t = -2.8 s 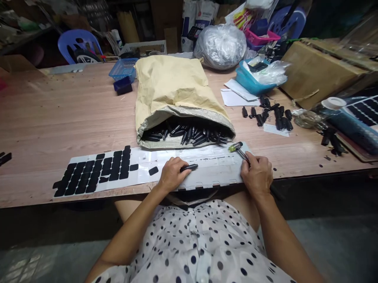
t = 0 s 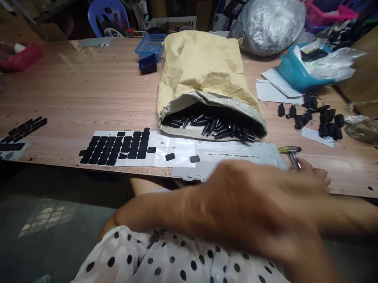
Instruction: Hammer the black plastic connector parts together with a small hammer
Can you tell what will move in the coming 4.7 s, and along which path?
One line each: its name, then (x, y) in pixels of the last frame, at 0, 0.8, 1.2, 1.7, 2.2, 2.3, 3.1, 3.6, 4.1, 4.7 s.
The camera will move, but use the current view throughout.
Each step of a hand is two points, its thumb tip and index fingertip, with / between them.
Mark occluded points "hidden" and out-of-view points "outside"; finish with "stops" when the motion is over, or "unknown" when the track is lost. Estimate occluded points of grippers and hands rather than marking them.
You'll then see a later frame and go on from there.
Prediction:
small hammer with yellow-green head: (294, 159) (288, 157) (288, 158) (223, 161) (226, 159) (223, 161) (287, 158) stops
black plastic connector: hidden (180, 130) (208, 156) (207, 155) (209, 156) (207, 155) (209, 199) hidden hidden hidden
left hand: (234, 169)/(243, 164) (180, 134)/(182, 132) (207, 158)/(210, 155) (207, 158)/(209, 156) (207, 158)/(209, 157) (206, 158)/(209, 156) (204, 195)/(206, 195) (190, 187)/(195, 179) (190, 160)/(193, 162) (180, 129)/(182, 129)
right hand: (289, 165)/(292, 159) (288, 166)/(289, 158) (290, 166)/(289, 157) (229, 170)/(221, 160) (230, 169)/(222, 158) (230, 170)/(222, 159) (286, 165)/(285, 157) (287, 164)/(285, 157) (285, 165)/(285, 157) (284, 165)/(283, 157)

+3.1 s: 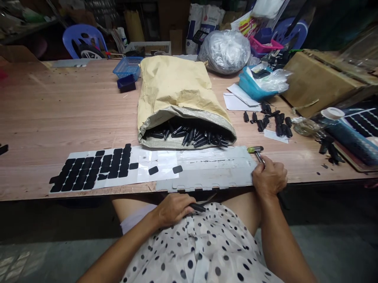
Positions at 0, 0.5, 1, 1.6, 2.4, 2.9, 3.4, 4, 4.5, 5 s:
small hammer with yellow-green head: (259, 157) (258, 157) (258, 156) (257, 157) (214, 165) (204, 167) (246, 156) (264, 157) stops
black plastic connector: hidden hidden hidden (163, 138) (193, 164) (192, 163) (194, 163) hidden hidden hidden
left hand: (192, 204)/(195, 204) (180, 198)/(185, 189) (175, 171)/(179, 172) (164, 141)/(165, 140) (194, 167)/(195, 163) (194, 166)/(197, 165) (193, 165)/(195, 163) (181, 198)/(185, 196) (184, 203)/(187, 204) (165, 187)/(168, 169)
right hand: (260, 164)/(258, 157) (260, 163)/(258, 157) (259, 164)/(259, 157) (258, 164)/(257, 157) (221, 173)/(214, 164) (211, 176)/(202, 167) (250, 165)/(246, 156) (266, 163)/(264, 157) stops

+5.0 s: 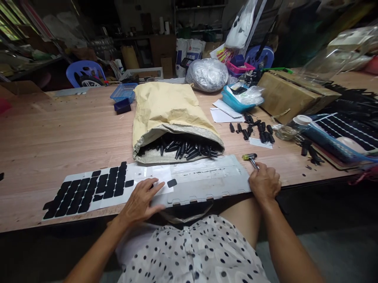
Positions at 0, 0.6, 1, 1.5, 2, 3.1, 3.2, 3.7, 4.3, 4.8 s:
small hammer with yellow-green head: (253, 163) (249, 164) (248, 166) (250, 169) (252, 170) (247, 161) (247, 161) (248, 165) (246, 163) (244, 161)
left hand: (162, 203)/(164, 184) (151, 209)/(160, 189) (149, 209)/(160, 190) (146, 217)/(160, 196) (150, 220)/(162, 196) (151, 206)/(161, 186) (150, 206)/(161, 186) (150, 211)/(161, 191) (149, 208)/(160, 188) (181, 148)/(177, 149)
right hand: (256, 168)/(255, 164) (253, 170)/(251, 166) (252, 172)/(250, 168) (253, 175)/(250, 171) (256, 173)/(253, 170) (251, 167)/(249, 162) (251, 167)/(249, 162) (253, 172)/(251, 167) (249, 169)/(247, 163) (247, 167)/(245, 162)

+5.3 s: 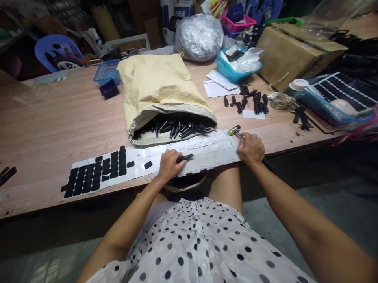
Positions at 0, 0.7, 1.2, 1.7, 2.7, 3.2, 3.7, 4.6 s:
small hammer with yellow-green head: (239, 135) (203, 157) (193, 161) (229, 138) (237, 130) (234, 130) (236, 130) (196, 160)
left hand: (182, 159)/(182, 157) (188, 161)/(188, 158) (188, 160)/(189, 159) (187, 161)/(188, 158) (187, 189)/(191, 184) (168, 132)/(168, 134) (181, 159)/(182, 157) (188, 160)/(188, 158)
right hand: (240, 142)/(240, 136) (206, 162)/(202, 155) (196, 166)/(189, 158) (229, 145)/(226, 136) (235, 136)/(237, 131) (233, 136)/(235, 131) (234, 137)/(235, 131) (198, 165)/(191, 157)

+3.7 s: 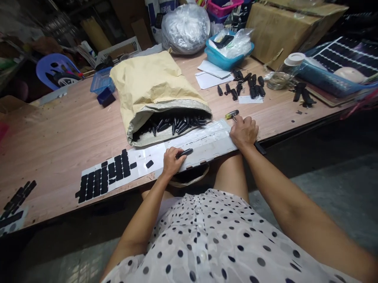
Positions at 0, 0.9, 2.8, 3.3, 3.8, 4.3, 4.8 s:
small hammer with yellow-green head: (234, 118) (196, 154) (229, 122) (234, 122) (230, 122) stops
left hand: (183, 155)/(183, 153) (189, 155)/(189, 153) (199, 186)/(213, 181) unknown
right hand: (233, 125)/(234, 119) (198, 158)/(191, 151) (231, 128)/(229, 120) stops

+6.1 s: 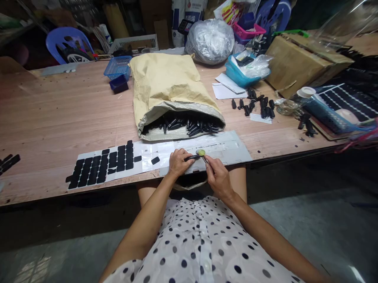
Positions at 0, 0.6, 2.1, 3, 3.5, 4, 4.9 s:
small hammer with yellow-green head: (205, 160) (241, 134) (238, 133) (225, 146) (196, 162) (217, 150) (243, 134)
black plastic connector: hidden hidden (172, 130) (189, 159) (188, 157) (191, 158) (199, 186)
left hand: (193, 160)/(194, 157) (187, 155)/(190, 156) (172, 132)/(172, 131) (191, 161)/(191, 158) (191, 160)/(190, 159) (190, 160)/(190, 159) (196, 188)/(198, 184)
right hand: (207, 164)/(200, 156) (244, 138)/(240, 133) (238, 138)/(238, 133) (224, 150)/(221, 142) (200, 166)/(193, 159) (217, 154)/(211, 146) (242, 139)/(242, 135)

